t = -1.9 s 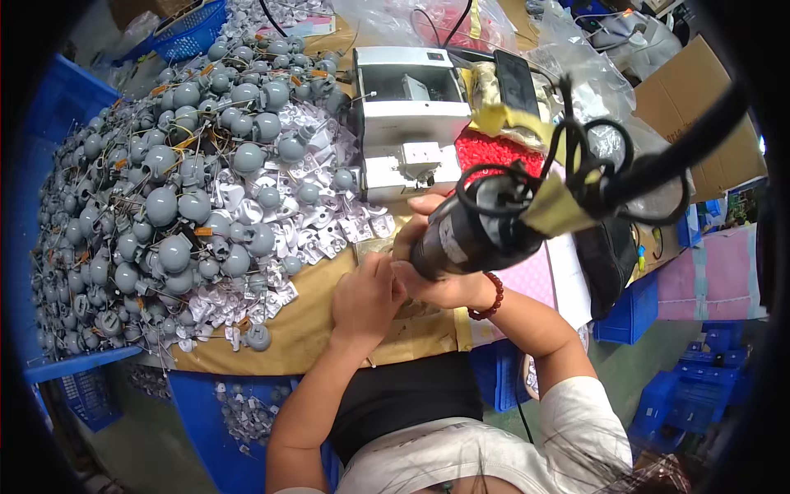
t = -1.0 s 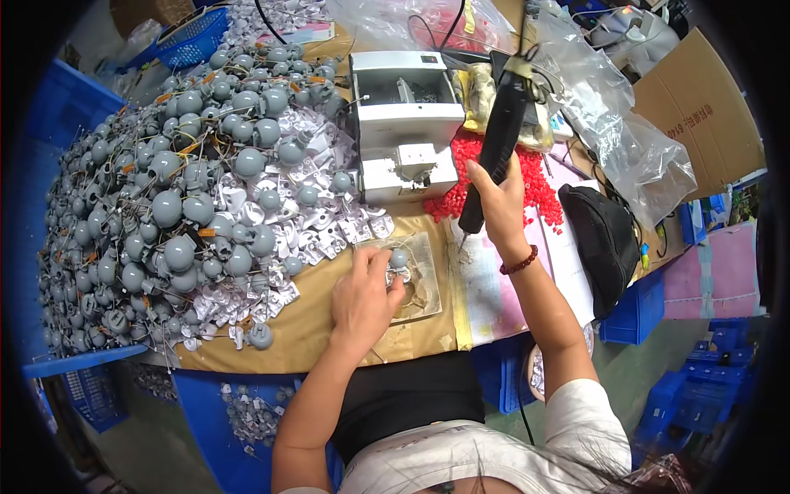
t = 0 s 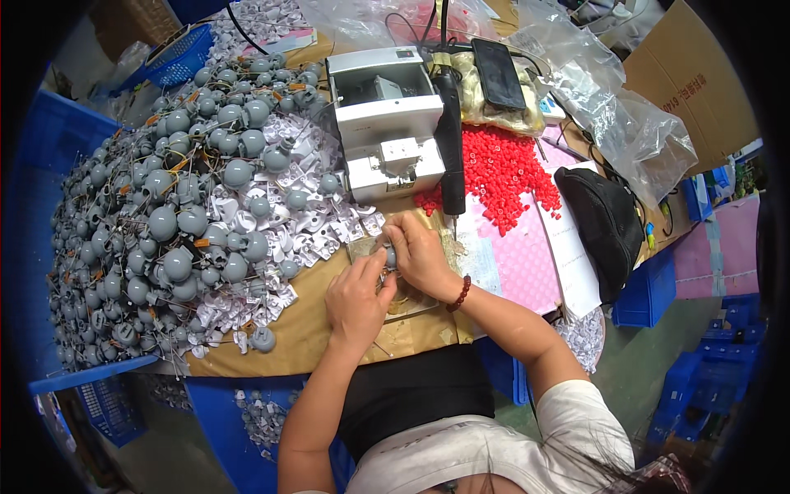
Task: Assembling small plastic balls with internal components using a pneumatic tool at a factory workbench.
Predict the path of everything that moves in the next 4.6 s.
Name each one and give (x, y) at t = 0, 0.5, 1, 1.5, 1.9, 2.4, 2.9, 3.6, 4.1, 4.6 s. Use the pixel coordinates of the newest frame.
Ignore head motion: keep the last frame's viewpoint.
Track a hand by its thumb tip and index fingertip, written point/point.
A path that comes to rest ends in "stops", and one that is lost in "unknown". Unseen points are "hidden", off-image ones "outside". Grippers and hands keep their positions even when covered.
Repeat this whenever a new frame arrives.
gray ball with white base: (389, 257) (386, 252) (381, 257) (304, 372) hidden hidden hidden hidden hidden hidden
gray ball with wires: hidden hidden hidden hidden hidden hidden hidden hidden (315, 94) (318, 239)
left hand: (389, 278)/(382, 254) (388, 273)/(382, 250) (385, 266)/(380, 243) (306, 387)/(296, 370) (308, 371)/(302, 356) (336, 253)/(342, 235) (391, 284)/(387, 264) (313, 116)/(322, 107) (302, 110)/(313, 81) (330, 258)/(311, 204)
right hand: (387, 229)/(388, 231) (384, 218)/(389, 220) (383, 209)/(386, 212) (484, 218)/(480, 212) (487, 217)/(482, 213) (476, 225)/(469, 216) (409, 276)/(416, 265) (396, 283)/(393, 274) (414, 256)/(412, 229) (390, 251)/(364, 220)

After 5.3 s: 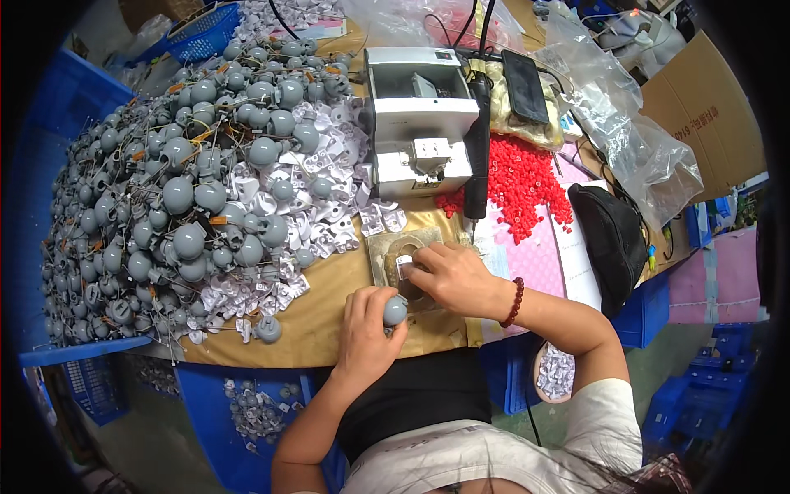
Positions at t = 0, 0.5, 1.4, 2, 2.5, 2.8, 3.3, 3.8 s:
black powered screwdriver: (478, 147) (478, 147) (478, 147) (478, 147) (478, 147) (478, 147) (574, 127) (446, 70)
gray ball with wires: (394, 310) (421, 291) (464, 261) (426, 252) (411, 252) stops
left hand: (398, 317)/(391, 290) (391, 306)/(392, 269) (402, 294)/(406, 269) (399, 298)/(408, 272) (404, 283)/(403, 259) (405, 276)/(404, 250) stops
right hand: (423, 286)/(418, 276) (423, 290)/(422, 280) (455, 277)/(454, 256) (425, 262)/(419, 247) (408, 266)/(419, 229) (455, 198)/(469, 167) (490, 128)/(539, 83) (410, 104)/(428, 80)

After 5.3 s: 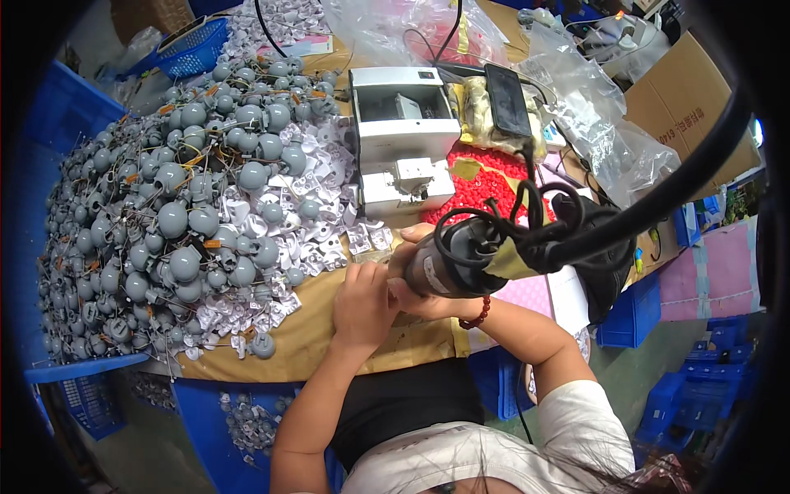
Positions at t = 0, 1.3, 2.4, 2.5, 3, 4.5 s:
black powered screwdriver: (449, 259) (460, 161) stops
gray ball with wires: hidden hidden (401, 271) (400, 271) (377, 308) hidden
left hand: (396, 292)/(387, 275) (391, 293)/(391, 271) (395, 289)/(392, 268) (394, 290)/(391, 269) (371, 330)/(367, 309) (392, 302)/(385, 275)
right hand: (386, 288)/(389, 237) (384, 236)/(379, 240) (401, 231)/(388, 228) (400, 231)/(388, 226) (405, 238)/(392, 232) (400, 297)/(399, 288)

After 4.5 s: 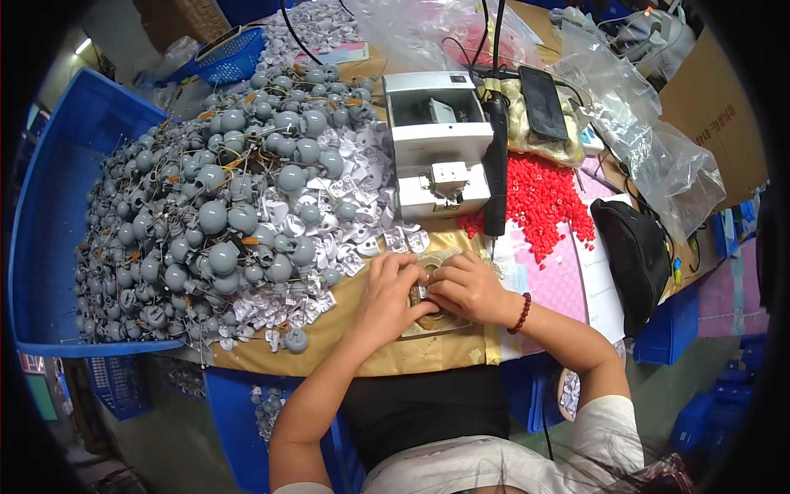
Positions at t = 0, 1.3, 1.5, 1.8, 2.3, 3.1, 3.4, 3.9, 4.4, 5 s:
black powered screwdriver: (496, 164) (496, 164) (496, 164) (496, 164) (496, 164) (496, 164) (496, 164) (496, 164) (496, 164) (536, 100)
gray ball with wires: hidden (349, 103) (415, 295) (373, 334) (425, 308) (482, 277) (470, 248) (434, 275) stops
left hand: (427, 305)/(421, 277) (372, 146)/(374, 53) (407, 347)/(408, 331) (390, 334)/(390, 323) (417, 337)/(425, 330) (420, 312)/(427, 287) (419, 312)/(426, 288) (421, 313)/(423, 294) (428, 294)/(429, 272) (427, 294)/(426, 273)
right hand: (435, 300)/(434, 291) (457, 244)/(468, 197) (414, 275)/(398, 220) (451, 304)/(437, 298) (442, 302)/(428, 287) (484, 291)/(478, 274) (464, 267)/(465, 241) (440, 289)/(432, 260) (499, 179)/(519, 149) (467, 122)/(495, 70)

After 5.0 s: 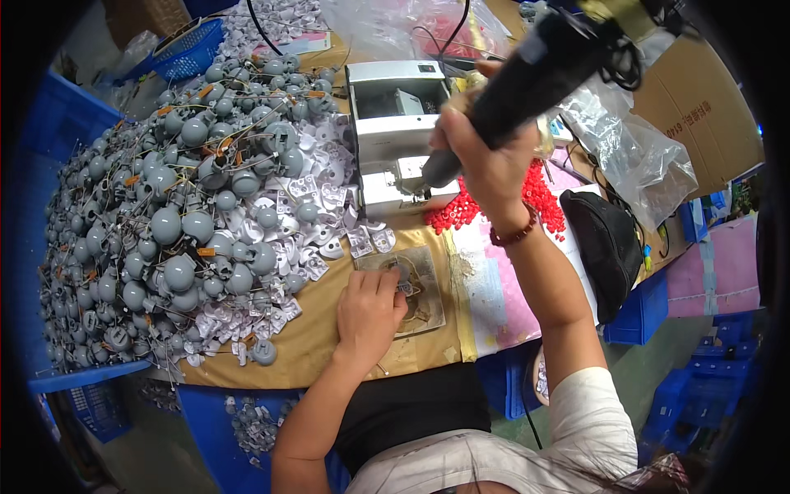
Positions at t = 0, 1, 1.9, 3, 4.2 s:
black powered screwdriver: (518, 93) (462, 199) (477, 248) (496, 160) (464, 163)
right hand: (442, 114)/(474, 59) (392, 257)/(409, 198) (397, 288)/(407, 214) (475, 179)/(492, 160) (396, 224)/(385, 235)

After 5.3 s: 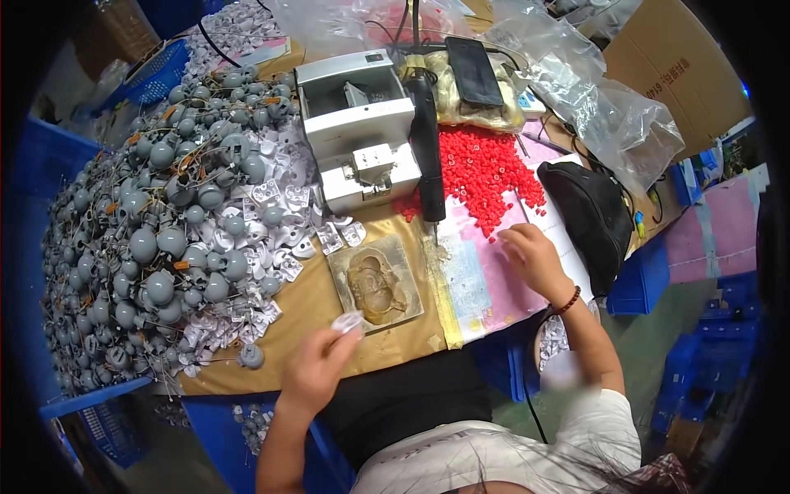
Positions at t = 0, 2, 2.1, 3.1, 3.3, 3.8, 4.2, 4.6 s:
gray ball with wires: hidden (341, 416) (350, 415) (349, 321) (361, 319) (360, 309) (356, 304) (343, 279)
white plastic base plate: (348, 322) (366, 279) stops
left hand: (337, 348)/(348, 334) (313, 394)/(328, 392) (331, 388)/(346, 386) (357, 322)/(351, 310) (373, 324)/(354, 302) (375, 316)/(353, 292) (367, 313)/(351, 286) (351, 289)/(340, 262)
right hand: (506, 250)/(503, 237) (368, 353)/(339, 337) (369, 363)/(338, 351) (395, 328)/(379, 318) (394, 305)/(377, 290) (396, 297)/(376, 283) stops

